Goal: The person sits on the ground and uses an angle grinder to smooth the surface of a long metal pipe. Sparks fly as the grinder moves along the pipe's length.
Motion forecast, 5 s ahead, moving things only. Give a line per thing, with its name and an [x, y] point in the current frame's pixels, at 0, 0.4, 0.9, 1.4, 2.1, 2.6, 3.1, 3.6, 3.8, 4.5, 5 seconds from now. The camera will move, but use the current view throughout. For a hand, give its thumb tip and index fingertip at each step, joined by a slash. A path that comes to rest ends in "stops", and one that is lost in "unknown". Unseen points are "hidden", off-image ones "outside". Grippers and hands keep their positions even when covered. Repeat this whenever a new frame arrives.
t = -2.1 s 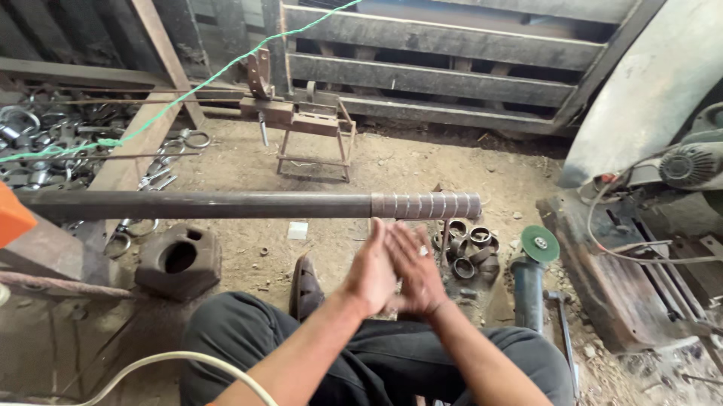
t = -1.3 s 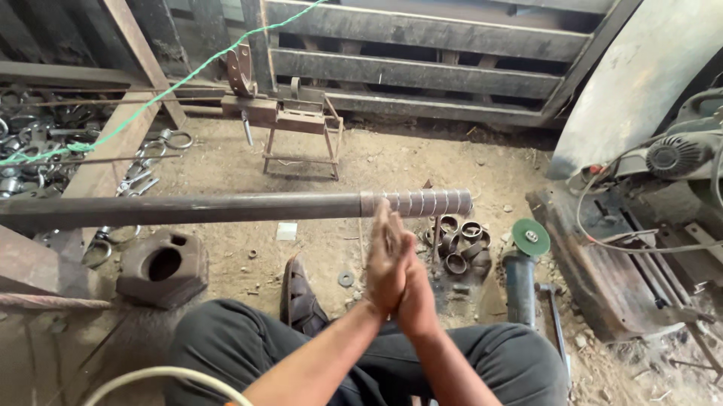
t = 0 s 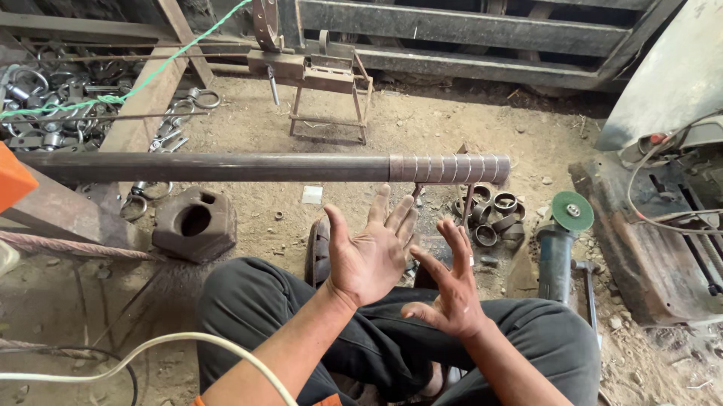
left hand: [322, 207]/[390, 187] [320, 209]/[389, 188] [319, 208]/[388, 188] [397, 233]/[397, 220] [400, 245]/[400, 233] [398, 245]/[397, 231] [395, 241]/[396, 229] [400, 246]/[400, 231] [412, 255]/[409, 228] [407, 249]/[406, 228] [412, 253]/[410, 230]
right hand: [403, 312]/[414, 246] [390, 325]/[396, 256] [443, 267]/[476, 214] [451, 248]/[455, 235] [445, 246]/[446, 237] [448, 243]/[450, 234] [455, 240]/[454, 230] [458, 254]/[452, 256] [454, 258]/[449, 261] [459, 254]/[471, 265] [436, 255]/[443, 232]

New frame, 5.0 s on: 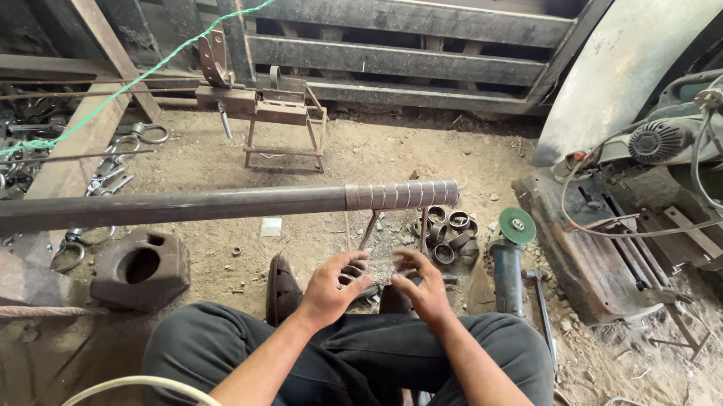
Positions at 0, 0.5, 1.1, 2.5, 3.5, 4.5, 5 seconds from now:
left hand: [371, 279]/[368, 257] [370, 283]/[368, 260] [369, 281]/[369, 265] [367, 283]/[368, 266] [367, 283]/[367, 266] [355, 282]/[363, 265] [365, 286]/[368, 276]
right hand: [394, 279]/[401, 256] [382, 284]/[397, 259] [384, 280]/[397, 284] [383, 282]/[386, 279] [383, 281]/[386, 280] [512, 246]/[517, 248] [493, 274]/[520, 275]

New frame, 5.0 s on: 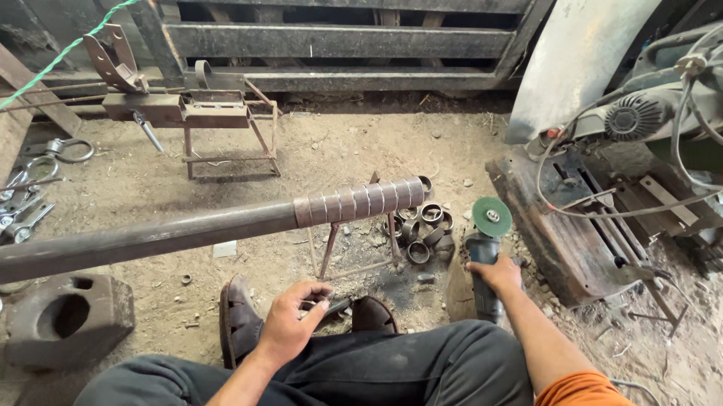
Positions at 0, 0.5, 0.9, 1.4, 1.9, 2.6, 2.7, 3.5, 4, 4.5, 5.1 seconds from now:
angle grinder with green disc: [486, 255] [501, 229] [506, 229] [466, 235] [463, 239] [457, 234] [461, 234] [462, 239] [443, 250] [435, 247] [429, 249]
long metal pipe with white marks: [212, 228] [212, 228] [212, 228] [212, 228] [212, 228] [212, 228] [212, 228] [212, 228] [212, 228] [157, 245] [144, 248]
left hand: [325, 305]/[328, 293] [334, 309]/[336, 288] [448, 313]/[431, 251] [438, 283]/[418, 254] [452, 303]/[434, 264] [456, 295]/[426, 264] [456, 294]/[425, 265] [458, 296]/[429, 267] [291, 245]/[278, 194] [235, 229]/[234, 208] [233, 231]/[232, 212]
right hand: [468, 266]/[496, 263] [482, 243]/[506, 232] [470, 232]/[493, 211] [426, 237]/[446, 220] [450, 237]/[446, 218] [477, 222]/[445, 218] [481, 222]/[447, 220] [439, 239]/[461, 223] [429, 253]/[444, 235] [422, 252]/[439, 237] [419, 254]/[435, 240]

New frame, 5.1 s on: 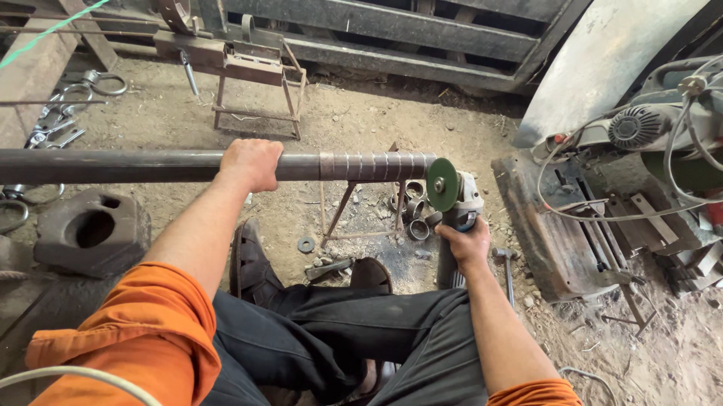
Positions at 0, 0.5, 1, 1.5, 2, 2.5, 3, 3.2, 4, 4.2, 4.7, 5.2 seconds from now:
long metal pipe with white marks: [218, 166] [215, 167] [212, 167] [213, 167] [211, 169] [227, 168] [307, 163] [289, 163] [215, 167] [212, 168] [191, 169] [197, 166]
left hand: [270, 179]/[271, 161] [270, 180]/[272, 162] [267, 177]/[270, 163] [272, 180]/[274, 159] [267, 178]/[271, 161] [269, 170]/[274, 158] [270, 182]/[268, 151] [272, 185]/[271, 150] [283, 189]/[280, 150] [281, 187]/[279, 148] [277, 186]/[275, 148] [277, 180]/[278, 143]

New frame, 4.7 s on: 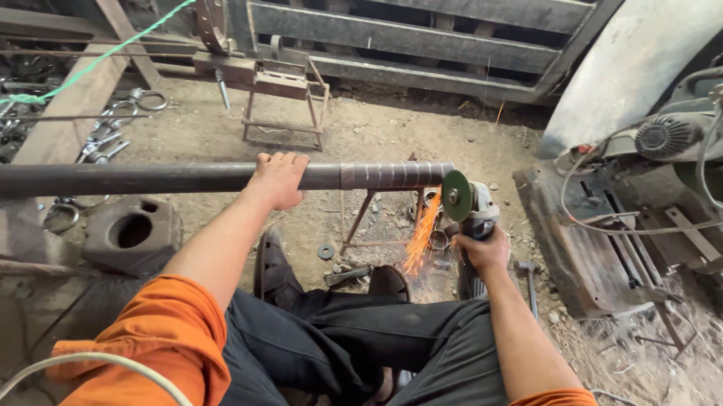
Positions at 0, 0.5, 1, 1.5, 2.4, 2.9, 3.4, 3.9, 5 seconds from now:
angle grinder with green disc: [473, 227] [476, 227] [476, 227] [475, 229] [473, 230] [474, 231] [475, 232] [475, 231] [523, 231]
long metal pipe with white marks: [227, 177] [231, 175] [232, 173] [231, 174] [234, 176] [234, 176] [234, 176] [234, 176] [249, 175]
right hand: [456, 239]/[476, 232] [458, 238]/[477, 231] [458, 238]/[479, 231] [456, 240]/[479, 232] [456, 241]/[477, 234] [456, 241]/[478, 234] [456, 241]/[477, 234] [456, 241]/[478, 235] [504, 228]/[529, 217]

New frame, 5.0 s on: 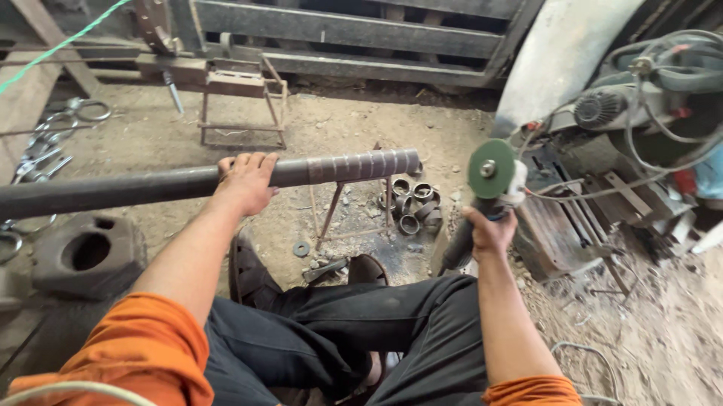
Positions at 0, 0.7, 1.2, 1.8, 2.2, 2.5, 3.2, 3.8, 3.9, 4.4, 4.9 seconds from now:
angle grinder with green disc: [483, 208] [585, 293] [598, 359] [601, 340] [618, 338] [620, 332] [603, 289] [502, 208] [490, 206] [500, 186] [482, 174]
long metal pipe with white marks: [209, 180] [236, 188] stops
wooden block with drilled holes: [450, 239] [450, 239] [451, 245] [458, 240] [453, 250] [446, 247] [385, 256] [385, 256] [384, 255] [377, 234] [377, 234]
left hand: [276, 192]/[273, 156] [378, 260]/[384, 244] [438, 286]/[450, 295] [429, 249]/[436, 243] [410, 254]/[410, 256] [408, 237]/[406, 248] [352, 253]/[352, 246] [378, 270]/[383, 239] [380, 267]/[387, 235] [335, 289]/[314, 279] [321, 300]/[313, 289]
right hand: [466, 207]/[488, 194] [568, 286]/[595, 283] [578, 332]/[589, 328] [588, 328]/[586, 324] [600, 328]/[593, 323] [604, 324]/[597, 319] [587, 280]/[601, 274] [486, 208]/[512, 194] [472, 208]/[498, 196] [478, 189]/[504, 178] [459, 181]/[486, 168]

